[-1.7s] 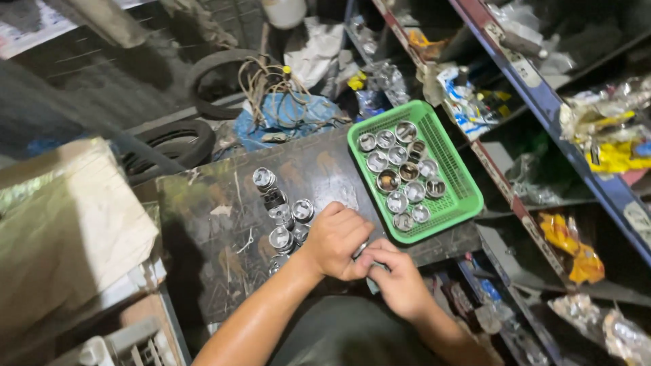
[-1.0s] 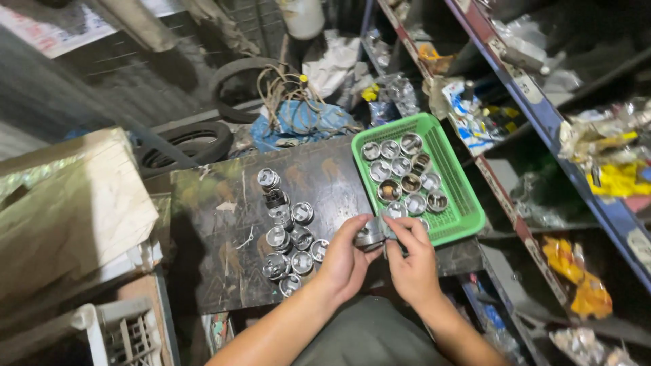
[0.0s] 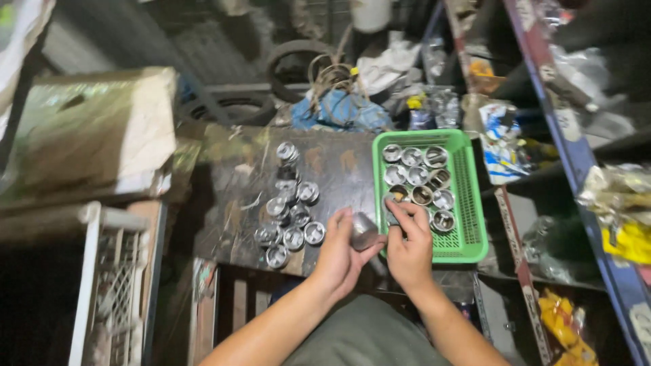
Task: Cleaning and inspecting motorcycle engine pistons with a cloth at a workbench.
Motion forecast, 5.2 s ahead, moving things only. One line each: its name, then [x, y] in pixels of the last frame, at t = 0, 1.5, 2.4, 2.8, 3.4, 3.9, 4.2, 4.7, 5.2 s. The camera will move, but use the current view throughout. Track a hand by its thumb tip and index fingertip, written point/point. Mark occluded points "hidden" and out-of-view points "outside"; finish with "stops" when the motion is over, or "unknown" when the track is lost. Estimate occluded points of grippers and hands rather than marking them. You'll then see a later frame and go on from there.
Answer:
silver metal piston: [362, 231] [352, 214] [324, 187] [324, 187] [344, 183] [337, 196] [330, 215] [338, 234] [326, 222]
small grey abrasive cloth: [391, 213] [347, 207] [384, 245] [354, 228] [345, 228] [356, 199] [356, 220] [368, 240] [330, 214]
left hand: [348, 212]/[349, 211] [326, 179]/[344, 195] [334, 222]/[339, 233] [346, 212]/[345, 212] [341, 189]/[341, 172] [332, 209]/[343, 178] [341, 226]/[327, 196] [346, 251]/[343, 216] [328, 239]/[326, 200]
right hand: [396, 227]/[386, 202] [342, 213]/[329, 197] [393, 258]/[376, 243] [364, 240]/[349, 225] [349, 244]/[343, 224] [358, 216]/[352, 191] [362, 232]/[348, 210] [368, 252]/[346, 233] [341, 226]/[327, 200]

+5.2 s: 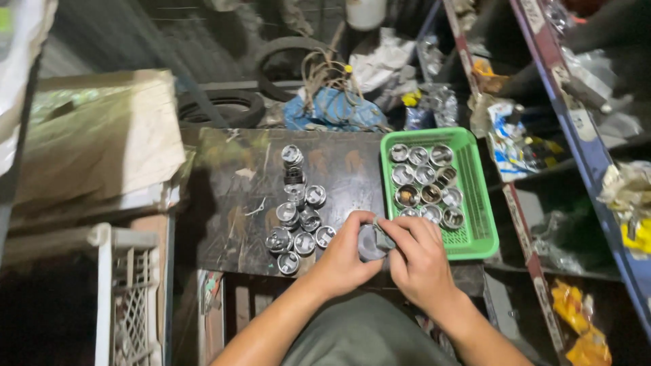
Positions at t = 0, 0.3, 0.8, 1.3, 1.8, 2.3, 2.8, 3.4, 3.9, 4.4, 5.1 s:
silver metal piston: [370, 242] [353, 217] [354, 208] [377, 213] [387, 224] [366, 202] [353, 171] [356, 191] [358, 217] [375, 234] [344, 200]
small grey abrasive cloth: [384, 237] [371, 216] [375, 234] [449, 207] [416, 221] [388, 186] [399, 188] [400, 205] [388, 221] [390, 248] [360, 220]
left hand: [377, 261]/[373, 220] [355, 236]/[358, 197] [356, 223]/[362, 187] [381, 228]/[385, 193] [394, 245]/[391, 202] [370, 221]/[363, 186] [359, 175]/[357, 158] [353, 182]/[362, 176] [340, 213]/[357, 198] [365, 220]/[371, 218] [335, 187]/[347, 183]
right hand: [395, 249]/[382, 223] [379, 233]/[366, 204] [373, 245]/[360, 216] [442, 217]/[430, 194] [413, 238]/[393, 220] [399, 193]/[379, 179] [405, 199]/[397, 174] [408, 222]/[399, 198] [399, 235]/[385, 209] [392, 258]/[380, 245] [368, 236]/[354, 210]

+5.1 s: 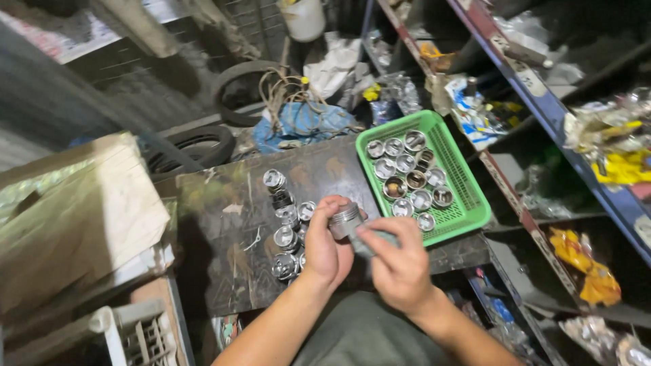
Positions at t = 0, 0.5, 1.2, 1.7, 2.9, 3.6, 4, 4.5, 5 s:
silver metal piston: [345, 221] [348, 219] [376, 221] [455, 230] hidden [443, 214] stops
silver metal piston: [307, 235] [307, 235] [307, 235] [307, 235] [307, 235] [307, 235] [322, 229] [341, 220] [365, 228]
small grey abrasive cloth: [366, 239] [377, 221] [399, 224] [478, 226] hidden [413, 226] [334, 250] [385, 245] [386, 210]
left hand: [333, 209]/[343, 202] [340, 202]/[346, 193] [369, 199]/[378, 199] [453, 202]/[448, 218] [440, 216]/[437, 222] [375, 246]/[372, 247] [305, 236]/[296, 225] [336, 223]/[331, 213] [359, 204]/[365, 207]
right hand: [377, 251]/[359, 231] [396, 237]/[379, 216] [415, 231]/[393, 216] [471, 226]/[469, 218] [462, 211]/[461, 216] [415, 234]/[416, 216] [330, 256]/[332, 250] [384, 243]/[382, 244] [395, 204]/[390, 198]

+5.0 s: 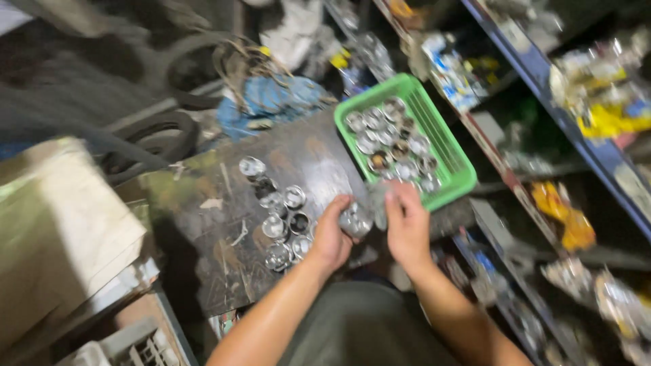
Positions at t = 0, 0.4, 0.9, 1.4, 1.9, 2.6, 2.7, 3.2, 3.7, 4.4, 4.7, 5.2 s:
silver metal piston: [355, 220] [346, 230] [346, 228] [332, 222] [337, 214] [341, 201] [351, 202] [349, 216] [363, 220] [341, 209] [348, 227] [343, 206]
small grey abrasive cloth: [378, 201] [378, 225] [369, 215] [357, 233] [357, 210] [372, 209] [361, 198] [390, 225] [395, 213] [355, 244] [363, 225] [364, 204]
left hand: [347, 196]/[353, 198] [330, 202]/[351, 215] [349, 220]/[335, 216] [301, 213]/[333, 208] [307, 196]/[330, 201] [308, 189]/[341, 186] [343, 181]/[352, 185] [332, 210]/[349, 206] [345, 210]/[368, 216] [318, 200]/[336, 199] [344, 199]/[337, 199] [343, 196]/[337, 192]
right hand: [387, 194]/[381, 188] [372, 230]/[364, 222] [371, 221]/[362, 207] [354, 240]/[336, 230] [362, 213]/[336, 203] [373, 223]/[353, 201] [376, 209]/[355, 193] [395, 226]/[372, 220] [394, 224]/[375, 206] [349, 249]/[333, 229] [362, 237]/[348, 215] [367, 209]/[352, 184]

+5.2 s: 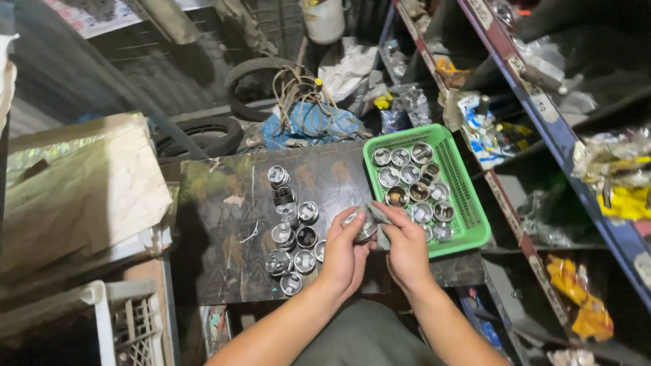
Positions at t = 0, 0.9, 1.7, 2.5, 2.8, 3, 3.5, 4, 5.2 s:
silver metal piston: [360, 225] [364, 252] [340, 227] [377, 226] [379, 229] [376, 240] [375, 262] [358, 241] [347, 217]
small grey abrasive cloth: [379, 224] [379, 244] [351, 239] [392, 225] [396, 227] [394, 235] [394, 239] [373, 234] [354, 232]
left hand: [361, 211]/[357, 207] [345, 247]/[356, 244] [317, 203]/[341, 210] [369, 205]/[375, 210] [362, 213]/[376, 219] [352, 222]/[371, 224] [358, 240]/[365, 243] [352, 227]/[353, 221] [331, 203]/[347, 204]
right hand: [382, 229]/[372, 203] [391, 256]/[371, 236] [362, 236]/[346, 214] [394, 243]/[388, 213] [396, 246]/[380, 225] [400, 244]/[389, 227] [389, 241]/[392, 231] [378, 246]/[364, 223] [350, 237]/[330, 224]

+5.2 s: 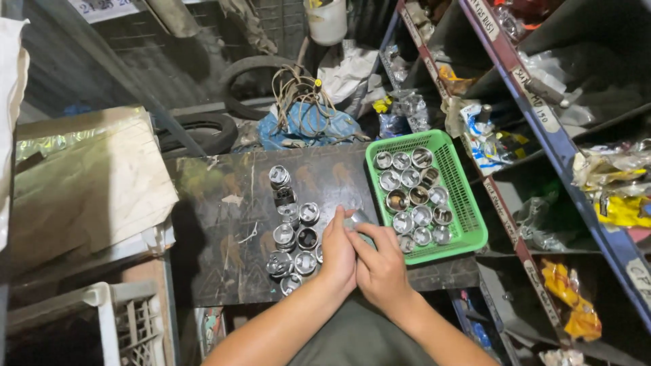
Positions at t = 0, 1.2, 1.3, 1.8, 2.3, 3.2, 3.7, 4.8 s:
silver metal piston: [356, 224] [362, 246] [363, 243] [357, 217] [373, 221] [368, 246] [357, 248] [363, 228]
small grey abrasive cloth: [366, 239] [370, 237] [368, 231] [369, 214] [384, 222] [381, 241] [369, 239] [377, 231]
left hand: [341, 209]/[357, 211] [344, 231]/[351, 236] [341, 225]/[350, 226] [345, 197]/[351, 200] [378, 205]/[374, 205] [357, 245]/[354, 232] [349, 234]/[346, 227] [361, 216]/[368, 211]
right hand: [362, 244]/[342, 231] [384, 249]/[363, 233] [381, 245]/[362, 228] [375, 227]/[362, 204] [389, 239]/[382, 212] [383, 255]/[372, 232] [375, 251]/[361, 232] [379, 250]/[377, 224]

